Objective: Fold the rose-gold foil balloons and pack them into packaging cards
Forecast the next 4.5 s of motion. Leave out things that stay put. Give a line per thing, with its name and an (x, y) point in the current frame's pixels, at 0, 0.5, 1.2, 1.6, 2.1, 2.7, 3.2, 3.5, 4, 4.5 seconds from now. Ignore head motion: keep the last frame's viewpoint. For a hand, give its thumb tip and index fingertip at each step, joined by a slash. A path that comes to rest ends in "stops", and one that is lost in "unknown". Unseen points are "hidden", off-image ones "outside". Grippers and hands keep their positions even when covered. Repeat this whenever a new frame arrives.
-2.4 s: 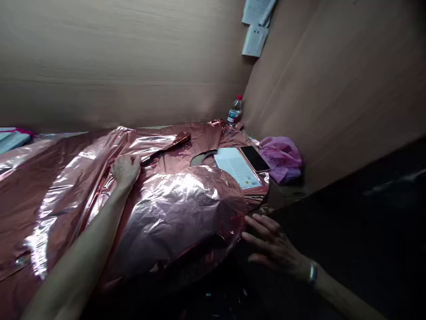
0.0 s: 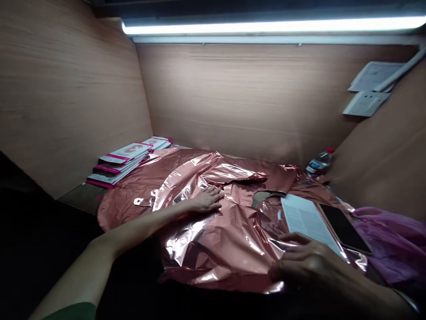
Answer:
rose-gold foil balloon: (216, 222) (213, 184) (205, 186) (202, 187) (205, 188) (206, 183) (210, 181) (205, 177) (203, 178) (202, 195)

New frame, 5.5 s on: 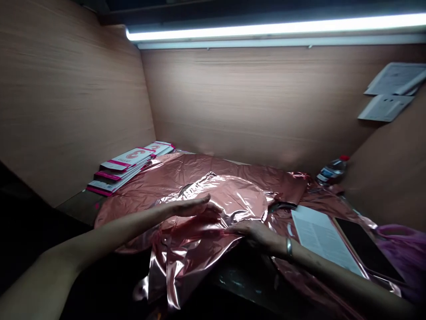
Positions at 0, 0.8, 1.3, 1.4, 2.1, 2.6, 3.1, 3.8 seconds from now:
rose-gold foil balloon: (208, 227) (219, 194) (221, 198) (222, 197) (224, 197) (228, 200) (225, 198) (222, 201)
left hand: (210, 193)/(222, 213) (189, 179)/(193, 189) (193, 197)/(193, 196) (193, 194)/(194, 195) (212, 182)/(207, 172) unknown
right hand: (243, 234)/(225, 233) (239, 202)/(244, 203) (244, 202)/(248, 205) (242, 202)/(247, 206) (244, 209)/(246, 205) (243, 209)/(238, 196) (238, 225)/(229, 208) (235, 202)/(243, 207)

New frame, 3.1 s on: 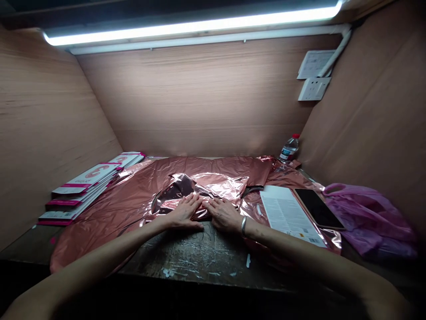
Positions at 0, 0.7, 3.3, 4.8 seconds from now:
left hand: (204, 230)/(204, 201) (179, 185)/(173, 184) (180, 199)/(180, 200) (198, 218)/(197, 196)
right hand: (213, 219)/(203, 204) (208, 197)/(217, 200) (209, 189)/(214, 191) (220, 191)/(225, 191)

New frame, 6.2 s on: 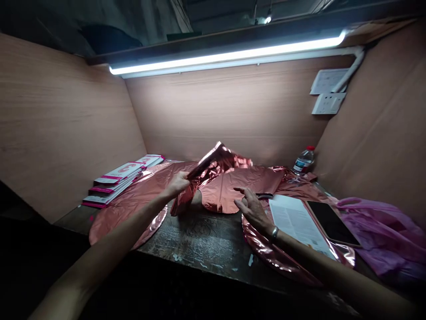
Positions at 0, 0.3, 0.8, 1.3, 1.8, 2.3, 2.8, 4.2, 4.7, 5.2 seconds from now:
rose-gold foil balloon: (212, 165) (195, 190) (207, 217) (208, 187) (202, 229) (201, 228) (190, 209) (181, 225) (218, 238) (220, 239)
left hand: (195, 186)/(197, 183) (189, 197)/(190, 194) (204, 219)/(206, 214) (185, 194)/(191, 192) (191, 216)/(193, 212) (192, 220)/(191, 215) (180, 212)/(180, 203) (171, 239)/(185, 214) (199, 214)/(199, 211) unknown
right hand: (235, 200)/(234, 189) (224, 191)/(218, 193) (208, 208)/(209, 208) (206, 184)/(207, 182) (207, 199)/(206, 196) (204, 205)/(202, 198) (217, 220)/(218, 221) (219, 195)/(219, 197) (211, 201)/(213, 193) (211, 216)/(212, 210)

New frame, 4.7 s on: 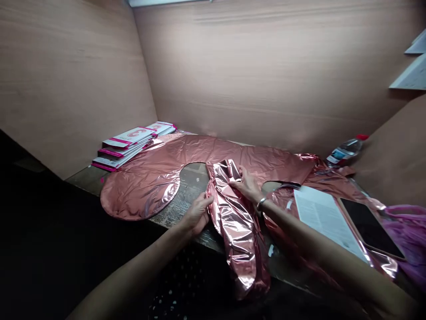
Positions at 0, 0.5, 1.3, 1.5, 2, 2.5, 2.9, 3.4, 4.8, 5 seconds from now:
rose-gold foil balloon: (234, 222) (236, 223) (238, 226) (239, 227) (239, 225) (239, 225) (237, 224) (237, 227) (232, 195) (233, 184)
right hand: (229, 183)/(231, 174) (228, 199)/(228, 191) (232, 204)/(220, 192) (228, 197)/(218, 194) (220, 198)/(218, 198) (220, 197)/(222, 199) (219, 195)/(223, 198) (216, 192)/(214, 194) (245, 224)/(236, 215) (241, 201)/(239, 209)

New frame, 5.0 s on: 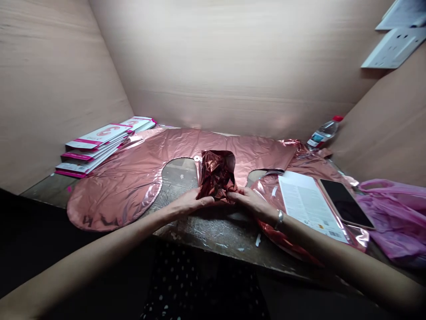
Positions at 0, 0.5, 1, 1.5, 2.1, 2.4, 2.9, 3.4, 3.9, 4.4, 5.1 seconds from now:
rose-gold foil balloon: (217, 178) (215, 184) (213, 182) (211, 182) (213, 191) (211, 190) (208, 186) (215, 187) (213, 187) stops
left hand: (216, 199)/(218, 198) (215, 194)/(212, 196) (222, 216)/(229, 190) (219, 207)/(220, 188) (206, 212)/(216, 199) (205, 189)/(211, 189) (199, 180)/(195, 186) (218, 200)/(214, 179) (218, 200)/(221, 182) (215, 202)/(221, 190) (196, 207)/(191, 196)
right hand: (226, 195)/(226, 202) (223, 189)/(228, 195) (222, 191)/(225, 196) (228, 208)/(217, 194) (228, 211)/(221, 203) (219, 186)/(226, 196) (218, 177)/(226, 186) (221, 178)/(222, 185) (223, 192)/(230, 203) (213, 200)/(213, 182) (212, 196)/(215, 182)

